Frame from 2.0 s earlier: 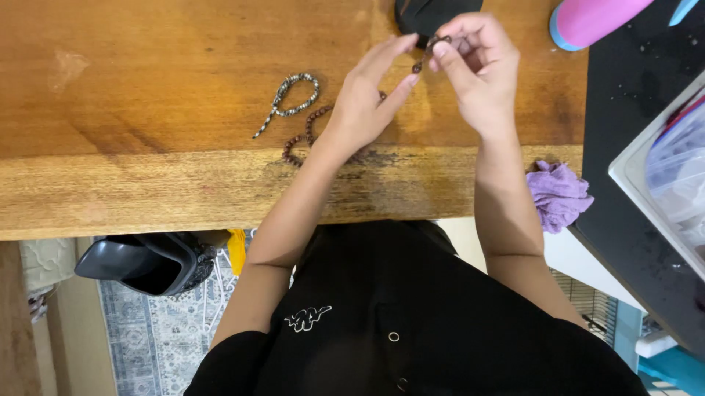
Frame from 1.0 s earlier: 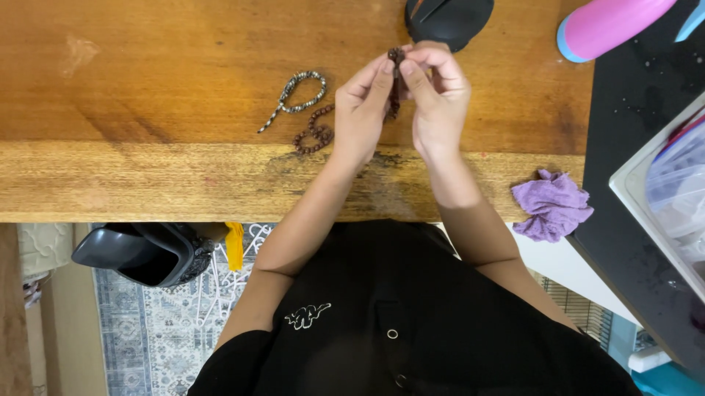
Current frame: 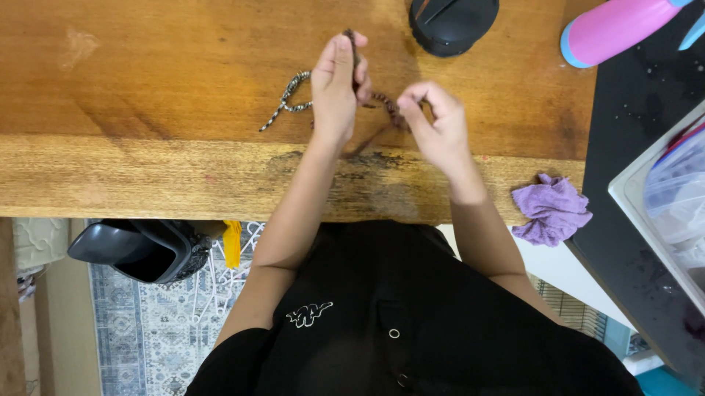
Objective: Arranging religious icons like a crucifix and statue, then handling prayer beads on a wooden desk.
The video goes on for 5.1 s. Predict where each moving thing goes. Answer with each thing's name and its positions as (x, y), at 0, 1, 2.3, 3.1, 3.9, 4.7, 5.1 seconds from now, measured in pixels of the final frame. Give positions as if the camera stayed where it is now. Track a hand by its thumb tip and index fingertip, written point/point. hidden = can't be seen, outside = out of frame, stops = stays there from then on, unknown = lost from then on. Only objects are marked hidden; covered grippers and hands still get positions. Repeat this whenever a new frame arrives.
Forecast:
brown wooden rosary: (377, 99) (369, 110) (383, 115) (364, 113) (537, 178) (574, 241) (571, 237)
left hand: (346, 41)/(367, 42) (348, 55)/(366, 64) (381, 78)/(394, 83) (419, 92)/(433, 101) (614, 117)/(590, 146) (621, 235)/(593, 236) (639, 228)/(565, 250)
right hand: (399, 102)/(399, 104) (381, 130)/(382, 136) (389, 75)/(390, 82) (436, 104)/(411, 89) (539, 189)/(521, 188) (592, 242)/(618, 253) (594, 230)/(616, 248)

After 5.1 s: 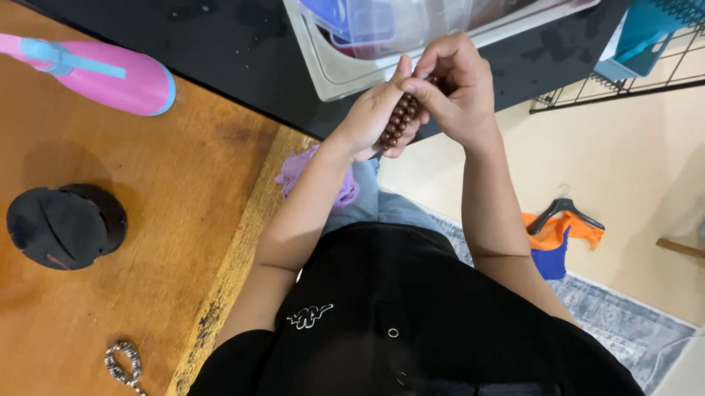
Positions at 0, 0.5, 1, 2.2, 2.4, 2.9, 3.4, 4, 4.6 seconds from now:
brown wooden rosary: (402, 116) (425, 111) (448, 80) (426, 69) (431, 81) (431, 83) (442, 69) (438, 89) (445, 103)
left hand: (400, 59)/(417, 122) (438, 66)/(436, 91) (448, 51)/(451, 62) outside/(434, 20) (459, 19)/(451, 46) (452, 24)/(445, 49) (461, 6)/(453, 40) (460, 27)/(450, 47) (455, 56)/(467, 69)
right hand: (403, 84)/(427, 68) (451, 77)/(453, 64) (450, 79)/(452, 66) (424, 121)/(421, 111) (445, 117)/(442, 95) (459, 130)/(454, 122) (426, 105)/(421, 86) (454, 106)/(455, 92) (456, 54)/(476, 56)

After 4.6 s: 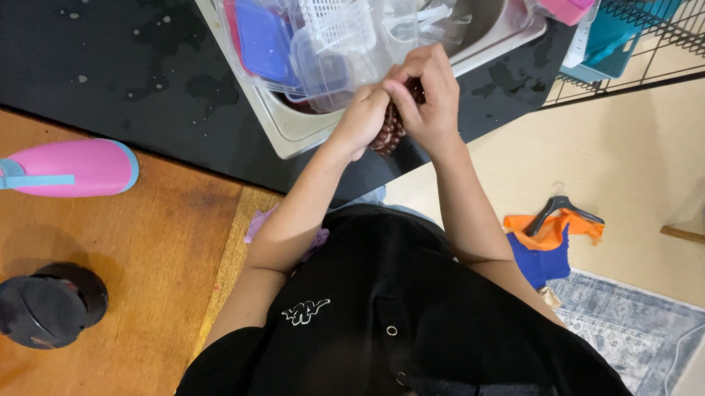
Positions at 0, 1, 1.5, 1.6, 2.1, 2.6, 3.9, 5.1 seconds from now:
brown wooden rosary: (390, 124) (373, 92) (366, 96) (366, 97) (335, 111) (294, 134) (202, 202) (100, 364)
left hand: (390, 82)/(406, 89) (372, 68)/(380, 74) (351, 84)/(378, 75) (353, 87)/(374, 77) (328, 113)/(341, 100) (302, 138)/(301, 121) (220, 188)/(207, 177) (96, 361)/(87, 360)
right hand: (383, 81)/(399, 80) (375, 95)/(370, 81) (364, 91)/(355, 73) (363, 92)/(353, 74) (339, 112)/(324, 93) (302, 138)/(281, 119) (213, 190)/(199, 183) (125, 364)/(93, 356)

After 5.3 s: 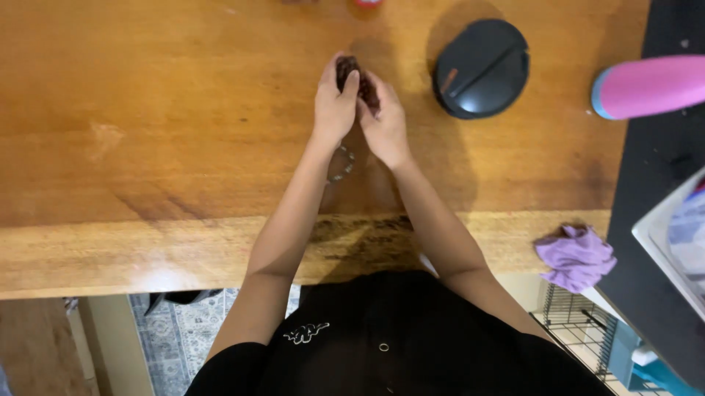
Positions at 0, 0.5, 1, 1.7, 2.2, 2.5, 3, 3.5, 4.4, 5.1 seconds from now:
brown wooden rosary: (355, 81) (335, 36) (327, 37) (321, 30) (321, 30) (325, 31) (324, 27) (326, 36) stops
black and white prayer beads: (342, 164) (342, 164) (342, 164) (342, 164) (342, 164) (342, 164) (342, 164) (342, 164) (358, 117) (376, 50)
left hand: (352, 79)/(341, 57) (327, 49)/(315, 16) (307, 63)/(297, 14) (317, 49)/(311, 37) (313, 53)/(308, 39) (311, 49)/(307, 42) (321, 51)/(307, 35) (318, 80)/(308, 53) (356, 151)/(348, 145) (376, 88)/(369, 80)
right hand: (357, 106)/(365, 75) (345, 59)/(350, 28) (341, 53)/(347, 27) (325, 47)/(324, 28) (319, 45)/(323, 34) (320, 56)/(328, 45) (330, 47)/(323, 31) (340, 54)/(341, 31) (368, 96)/(369, 90) (381, 42)/(385, 18)

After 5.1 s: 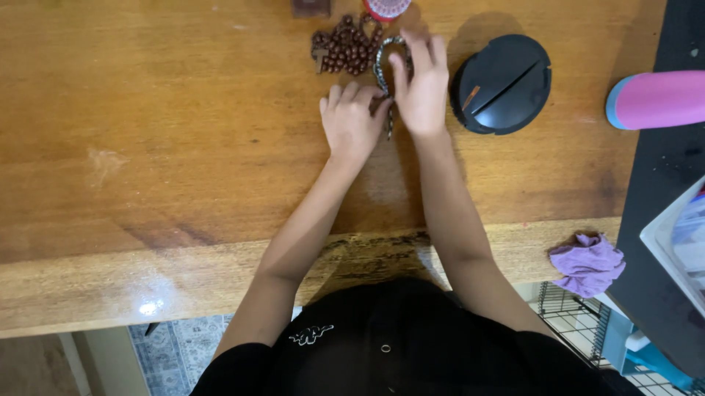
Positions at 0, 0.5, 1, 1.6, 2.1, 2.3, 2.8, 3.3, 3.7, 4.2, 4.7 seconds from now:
black and white prayer beads: (391, 68) (373, 66) stops
round black container: (502, 85) (490, 67) (466, 43) (443, 20) (441, 52) (441, 52) (441, 52) (441, 52) (441, 52) (441, 52) hidden
pink spray bottle: (661, 100) (661, 100) (661, 100) (661, 100) (661, 100) (661, 100) (661, 100) outside (683, 139) (623, 141) (629, 176)
left hand: (385, 104)/(377, 96) (434, 108)/(431, 86) (433, 97)/(425, 61) (420, 73)/(406, 35) (422, 86)/(404, 40) (443, 121)/(432, 81) (517, 191)/(530, 166) (571, 151)/(587, 104) (548, 137)/(557, 94) (513, 146)/(507, 103) (525, 168)/(494, 124)
right hand: (395, 59)/(402, 35) (458, 103)/(496, 83) (444, 89)/(501, 58) (412, 65)/(455, 20) (427, 77)/(474, 33) (473, 116)/(514, 87) (571, 181)/(607, 170) (579, 141)/(641, 109) (552, 128)/(611, 91) (518, 142)/(553, 105) (522, 180)/(552, 145)

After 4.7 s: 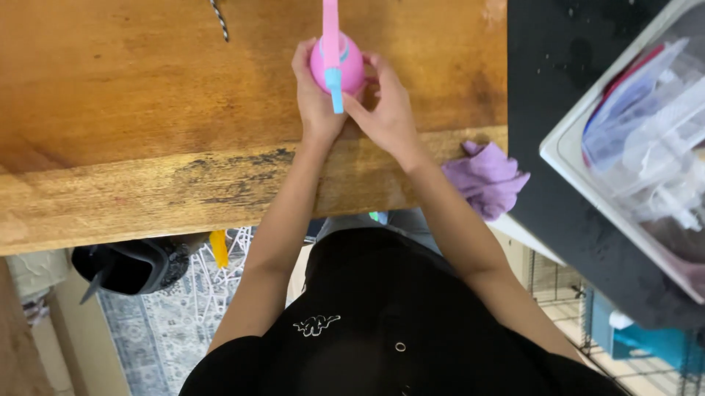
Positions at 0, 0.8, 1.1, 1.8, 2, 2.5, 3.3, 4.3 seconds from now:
pink spray bottle: (336, 64) (333, 180) (321, 189) (377, 217) (441, 262) (513, 389) (565, 370) (554, 344)
purple cloth: (487, 178) (445, 166) (385, 136) (295, 73) (295, 73) (295, 73) (295, 73) hidden
left hand: (366, 89)/(310, 43) (360, 201)/(330, 149) (347, 212)/(323, 164) (383, 237)/(378, 194) (430, 272)/(440, 235) (482, 376)/(510, 363) (511, 336)/(554, 350) (501, 326)/(526, 328)
right hand: (341, 101)/(365, 55) (442, 182)/(439, 154) (383, 154)/(368, 135) (372, 236)/(392, 194) (405, 259)/(451, 232) (451, 334)/(507, 350) (509, 321)/(544, 343) (499, 318)/(513, 336)

